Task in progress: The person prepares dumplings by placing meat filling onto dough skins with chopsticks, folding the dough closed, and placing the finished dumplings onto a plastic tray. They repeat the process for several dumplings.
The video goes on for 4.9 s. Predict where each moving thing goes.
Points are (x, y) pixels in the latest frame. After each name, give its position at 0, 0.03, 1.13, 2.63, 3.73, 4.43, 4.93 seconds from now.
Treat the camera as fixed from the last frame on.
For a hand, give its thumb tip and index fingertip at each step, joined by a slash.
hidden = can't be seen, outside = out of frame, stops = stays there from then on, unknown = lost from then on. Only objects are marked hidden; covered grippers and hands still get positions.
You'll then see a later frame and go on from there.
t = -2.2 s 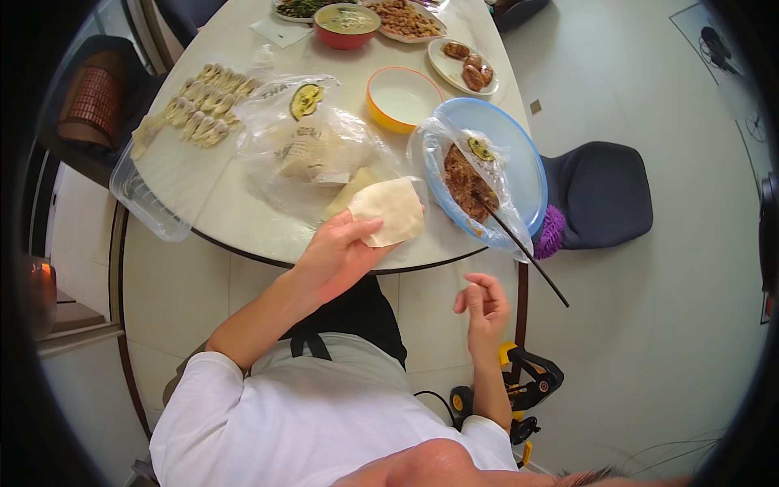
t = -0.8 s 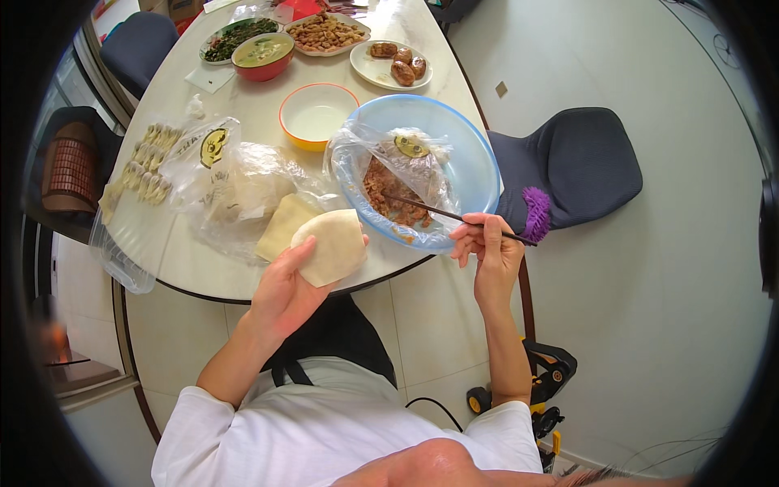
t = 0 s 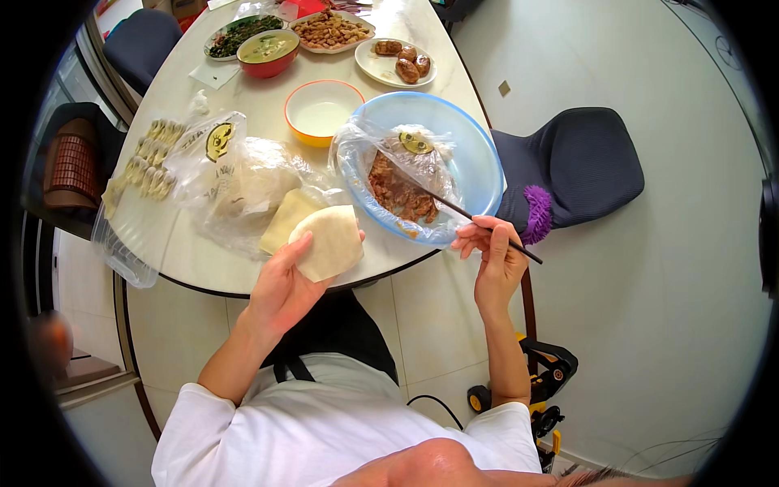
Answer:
pale dumpling wrapper: hidden hidden hidden hidden (322, 244) (303, 238) (285, 236)
dark wooden chopstick: (471, 218) (470, 218) (474, 211) (430, 297) (464, 261) (460, 241) (460, 241)
right hand: (504, 226)/(473, 220) (502, 225)/(472, 219) (513, 211)/(481, 213) (499, 313)/(461, 307) (515, 288)/(492, 269) (477, 273)/(467, 271) (353, 113)/(333, 105)

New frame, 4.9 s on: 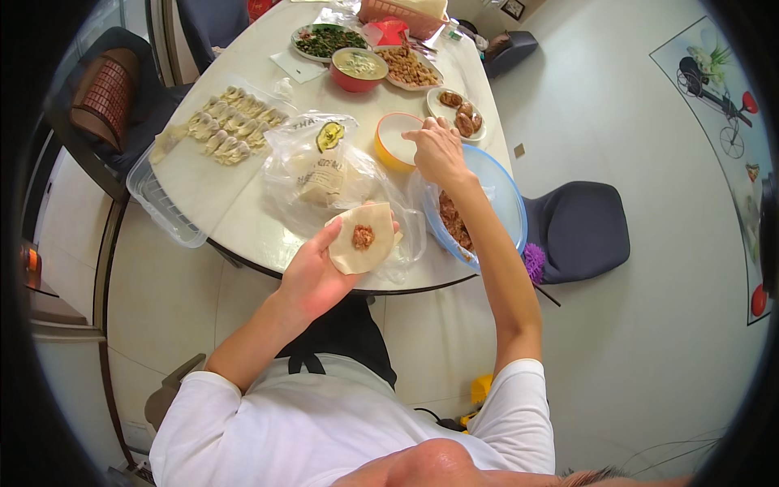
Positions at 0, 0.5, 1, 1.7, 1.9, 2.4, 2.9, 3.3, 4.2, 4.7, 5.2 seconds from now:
pale dumpling wrapper: (363, 237) (353, 222) (357, 224) (357, 224) (356, 223) (364, 230) (363, 228) (364, 235) (382, 255) (378, 258) (366, 254)
left hand: (341, 217)/(373, 207) (329, 199)/(364, 190) (331, 198)/(366, 190) (329, 197)/(368, 187) (328, 198)/(365, 187) (332, 202)/(374, 196) (362, 232)/(387, 215) (348, 222)/(375, 216) (371, 261)/(381, 241) stops
right hand: (421, 151)/(405, 137) (419, 141)/(409, 137) (375, 225)/(356, 211) (396, 232)/(372, 207) (399, 252)/(379, 225) (363, 268)/(354, 242) (388, 235)/(395, 199) (376, 259)/(406, 213) (385, 258)/(393, 246) (391, 265)/(391, 246) (382, 260)/(382, 249)

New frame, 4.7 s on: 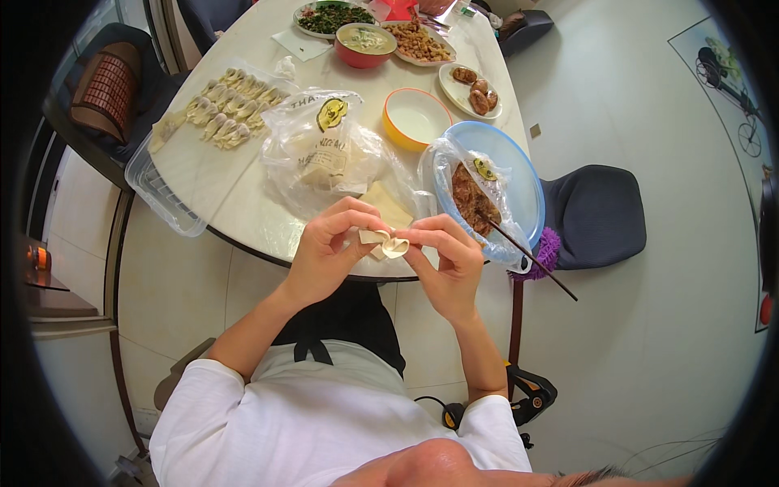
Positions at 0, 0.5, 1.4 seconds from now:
pale dumpling wrapper: (387, 243) (375, 240) (289, 201)
left hand: (377, 241)/(383, 228) (377, 246)/(385, 223) (277, 206)/(270, 201)

